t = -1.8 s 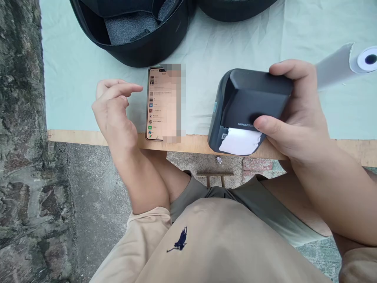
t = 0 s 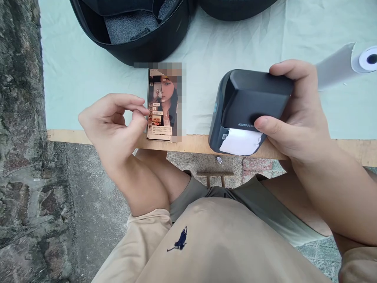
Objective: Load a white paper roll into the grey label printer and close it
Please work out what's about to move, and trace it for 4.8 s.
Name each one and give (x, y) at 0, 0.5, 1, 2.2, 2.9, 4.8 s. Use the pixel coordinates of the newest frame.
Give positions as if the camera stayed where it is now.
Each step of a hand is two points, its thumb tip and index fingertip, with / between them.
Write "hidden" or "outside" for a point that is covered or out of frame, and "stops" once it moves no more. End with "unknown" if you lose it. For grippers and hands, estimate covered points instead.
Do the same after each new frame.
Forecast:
left hand: (136, 115)/(145, 102) (166, 154)/(149, 85) (173, 155)/(151, 81) (175, 125)/(156, 81) (173, 116)/(154, 80) (158, 113)/(157, 87)

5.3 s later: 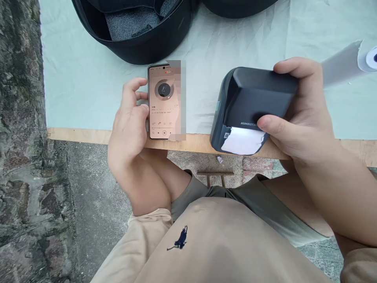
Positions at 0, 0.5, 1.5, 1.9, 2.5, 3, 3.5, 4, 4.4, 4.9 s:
grey label printer: (252, 108) (252, 109) (252, 108) (252, 109) (252, 108) (252, 108) (259, 106) (258, 111) (258, 111) (253, 110)
left hand: (151, 109)/(146, 81) (154, 116)/(146, 83) (138, 113)/(129, 88) (145, 119)/(143, 96) (148, 118)/(146, 100) (125, 104)/(125, 92) (167, 98)/(165, 79) (187, 100)/(164, 58) (157, 135)/(135, 81) (165, 137)/(143, 85)
right hand: (255, 128)/(274, 71) (255, 128)/(276, 70) (255, 127)/(276, 71) (254, 127)/(276, 71) (255, 128)/(275, 71) (255, 127)/(276, 70) (269, 117)/(289, 60) (264, 122)/(284, 68) (263, 123)/(281, 69) (257, 125)/(279, 67)

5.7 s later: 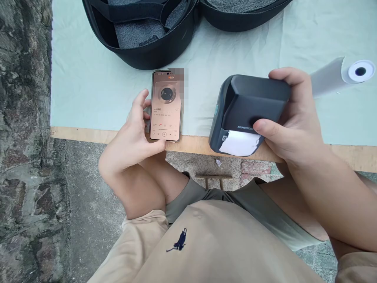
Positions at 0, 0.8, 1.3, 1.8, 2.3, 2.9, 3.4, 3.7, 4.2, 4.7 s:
grey label printer: (248, 114) (248, 115) (248, 114) (250, 115) (250, 115) (249, 116) (264, 111) (259, 104) (248, 111) (259, 110)
left hand: (166, 144)/(151, 90) (164, 128)/(148, 89) (171, 134)/(167, 97) (182, 110)/(156, 71) (186, 105)/(165, 64) (187, 105)/(160, 65) (205, 96)/(225, 77) (211, 85)/(254, 79) (212, 91)/(239, 92) (225, 95)/(245, 95)
right hand: (251, 130)/(270, 77) (251, 130)/(272, 77) (251, 130)/(270, 78) (251, 130)/(272, 78) (254, 128)/(272, 78) (251, 128)/(271, 79) (282, 123)/(298, 63) (274, 105)/(290, 48) (254, 137)/(278, 55) unknown

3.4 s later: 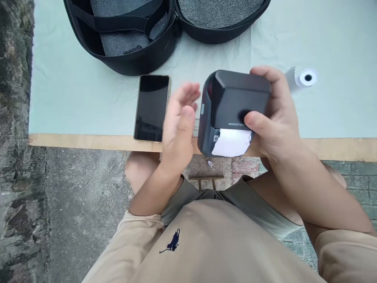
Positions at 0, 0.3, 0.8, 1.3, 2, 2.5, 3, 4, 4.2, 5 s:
grey label printer: (233, 112) (230, 106) (222, 112) (229, 111) (226, 111) (222, 109) stops
thin white paper roll with wide black core: hidden hidden hidden (231, 113) (229, 114) (286, 103) (357, 89) (349, 75) stops
left hand: (179, 99)/(197, 83) (188, 90)/(225, 85) (190, 95)/(215, 96) (201, 99)/(220, 98) (208, 99)/(222, 95) (191, 95)/(219, 99) (193, 94)/(222, 94) (195, 96)/(219, 90) (194, 94)/(217, 88) (198, 91)/(222, 96)
right hand: (245, 120)/(254, 72) (237, 106)/(247, 60) (228, 134)/(240, 66) (305, 30)/(300, 10) (228, 117)/(226, 105) unknown

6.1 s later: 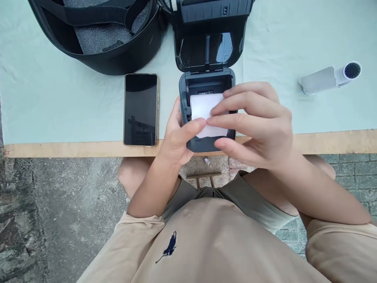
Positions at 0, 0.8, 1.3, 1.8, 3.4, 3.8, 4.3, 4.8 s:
grey label printer: (207, 107) (218, 110) (217, 110) (216, 112) (218, 110) (219, 113) (214, 110) (216, 108)
white paper roll with narrow core: (209, 108) (220, 114) hidden hidden (220, 109) (222, 111) (245, 100) (269, 88)
left hand: (205, 114)/(200, 93) (216, 137)/(205, 96) (215, 134)/(204, 96) (204, 106)/(214, 95) (186, 100)/(214, 96) (202, 108)/(214, 100) (178, 100)/(212, 99) (190, 97)/(214, 99)
right hand: (215, 139)/(213, 131) (244, 98)/(277, 12) (236, 119)/(233, 81) (228, 121)/(231, 75) (257, 69)/(271, 75) (224, 114)/(221, 98) unknown

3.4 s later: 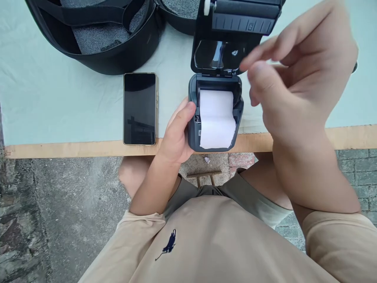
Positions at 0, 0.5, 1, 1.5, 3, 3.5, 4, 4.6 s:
thin white paper roll with wide black core: (320, 74) (320, 74) (320, 74) (320, 74) (336, 47) (318, 54) hidden (202, 99)
white paper roll with narrow core: (216, 106) (219, 108) (242, 97) (265, 85) (259, 86) stops
left hand: (183, 98)/(212, 93) (199, 105)/(211, 97) (176, 98)/(210, 96) (188, 95)/(211, 97) (187, 97)/(213, 95) (183, 97)/(209, 96) (189, 96)/(209, 92) (196, 99)/(210, 100)
right hand: (252, 66)/(265, 72) (221, 112)/(219, 96) unknown

